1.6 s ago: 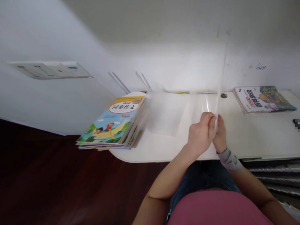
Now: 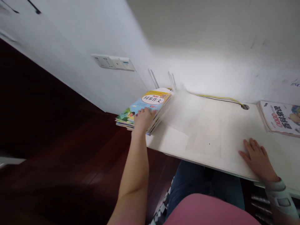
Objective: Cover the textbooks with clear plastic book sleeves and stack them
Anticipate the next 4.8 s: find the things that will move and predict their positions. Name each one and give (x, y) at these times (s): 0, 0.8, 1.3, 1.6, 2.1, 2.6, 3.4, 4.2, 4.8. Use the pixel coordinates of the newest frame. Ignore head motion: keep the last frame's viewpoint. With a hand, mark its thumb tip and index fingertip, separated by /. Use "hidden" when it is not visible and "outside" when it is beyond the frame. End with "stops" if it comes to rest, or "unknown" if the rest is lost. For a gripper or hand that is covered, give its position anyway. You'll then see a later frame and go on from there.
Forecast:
yellow and blue composition textbook: (144, 107) (126, 72) (224, 133) (226, 138) (225, 139) (225, 140) (225, 143) (201, 133) (201, 133)
left hand: (154, 112)/(147, 109) (124, 109)/(118, 100) (214, 128)/(216, 125) (213, 140)/(211, 131) (188, 131)/(187, 122) (185, 131)/(185, 121) (182, 133)/(185, 125) (211, 150)/(210, 137) (186, 136)/(182, 125)
right hand: (241, 152)/(244, 141) (242, 152)/(245, 142) (247, 149)/(244, 140) (241, 152)/(241, 141) (240, 153)/(240, 143) (221, 166)/(218, 157) (227, 165)/(225, 153) (243, 152)/(243, 143) (207, 156)/(205, 150)

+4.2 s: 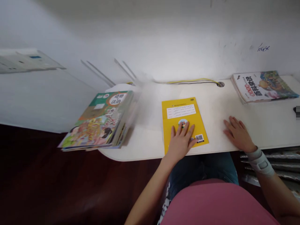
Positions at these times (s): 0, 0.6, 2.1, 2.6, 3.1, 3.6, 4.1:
yellow and blue composition textbook: (184, 124) (183, 124) (191, 118) (191, 121) stops
left hand: (196, 139)/(193, 126) (164, 134)/(158, 123) (221, 135)/(224, 123) (222, 141)/(221, 130) (225, 137)/(227, 129) (224, 136)/(227, 130) (220, 138)/(223, 132)
right hand: (226, 130)/(225, 121) (193, 146)/(190, 141) (232, 129)/(228, 121) (230, 132)/(230, 122) (236, 131)/(234, 118) (240, 131)/(234, 120) (228, 144)/(229, 129)

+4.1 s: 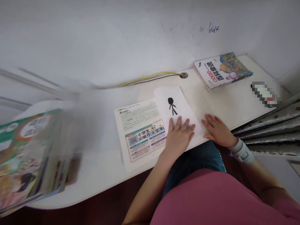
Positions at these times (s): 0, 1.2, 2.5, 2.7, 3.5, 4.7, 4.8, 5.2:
yellow and blue composition textbook: (158, 126) (164, 126) (164, 124) (164, 124) (167, 123) (168, 120) stops
left hand: (193, 133)/(196, 126) (200, 135)/(203, 124) (180, 130)/(177, 115) (181, 129)/(178, 115) (185, 124)/(181, 111) (191, 119)/(183, 108) (192, 122)/(185, 110) (185, 132)/(181, 112)

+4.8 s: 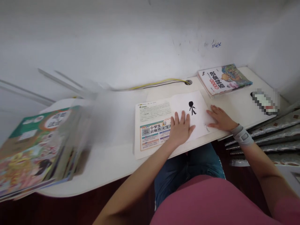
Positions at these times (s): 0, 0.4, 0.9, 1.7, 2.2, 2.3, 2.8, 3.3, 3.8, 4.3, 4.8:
clear plastic book sleeve: (171, 119) (170, 119) (171, 117) (172, 116) (172, 118) (172, 118) (172, 120) (172, 120) (172, 120) (169, 120) (165, 122)
yellow and blue composition textbook: (171, 122) (173, 121) (173, 120) (174, 119) (178, 117) (178, 117) (176, 122) (177, 124) (179, 121) (181, 115) (196, 118)
left hand: (194, 124)/(188, 113) (186, 133)/(184, 115) (188, 133)/(186, 116) (192, 129)/(191, 114) (198, 124)/(195, 111) (196, 122)/(191, 109) (154, 133)/(144, 122) (147, 130)/(142, 121) (146, 123)/(135, 107) (154, 129)/(154, 114) (172, 141)/(167, 129)
right hand: (207, 126)/(207, 110) (208, 126)/(204, 115) (207, 127)/(204, 115) (208, 126)/(205, 114) (208, 125)/(205, 114) (208, 125)/(205, 114) (193, 133)/(191, 121) (194, 134)/(192, 122) (180, 152)/(178, 127) (184, 130)/(182, 116) (216, 127)/(220, 116)

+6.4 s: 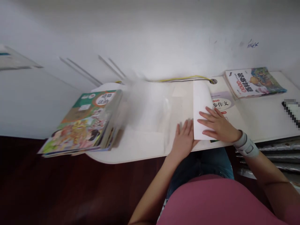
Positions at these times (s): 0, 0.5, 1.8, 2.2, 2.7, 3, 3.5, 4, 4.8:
clear plastic book sleeve: (185, 116) (177, 119) (181, 116) (181, 116) (181, 116) (179, 117) (177, 118) stops
yellow and blue composition textbook: (217, 117) (211, 116) (210, 118) (209, 117) (209, 119) (207, 120) (206, 121) (204, 120) (206, 122)
left hand: (200, 138)/(195, 124) (187, 134)/(177, 120) (170, 119)/(160, 112) (170, 119)/(160, 112) (171, 118)/(160, 112) (171, 118)/(160, 112) (168, 119)/(160, 113) stops
right hand: (203, 132)/(196, 122) (191, 134)/(186, 128) (191, 108)/(191, 104) (191, 112)/(192, 109) (189, 132)/(186, 121) (185, 132)/(183, 119) (194, 119)/(196, 103) (195, 124)/(194, 109) (185, 112)/(185, 101)

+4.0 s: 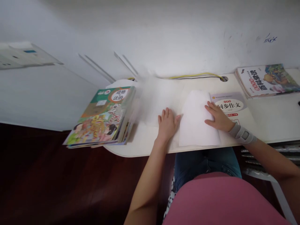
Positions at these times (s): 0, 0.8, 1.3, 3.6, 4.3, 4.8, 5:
clear plastic book sleeve: (185, 114) (186, 116) (186, 117) (215, 110) (211, 112) stops
yellow and blue composition textbook: (214, 118) (216, 120) (214, 119) (214, 110) (211, 114) stops
left hand: (178, 116)/(171, 110) (179, 116)/(171, 110) (171, 117)/(172, 111) (200, 114)/(187, 86) (193, 94)/(189, 97) (191, 90)/(190, 90) (191, 94)/(189, 89)
right hand: (206, 121)/(205, 107) (195, 109)/(195, 98) (204, 117)/(205, 102) (227, 131)/(223, 123) (238, 102)/(239, 107) (234, 94)/(232, 94) (231, 95)/(229, 92)

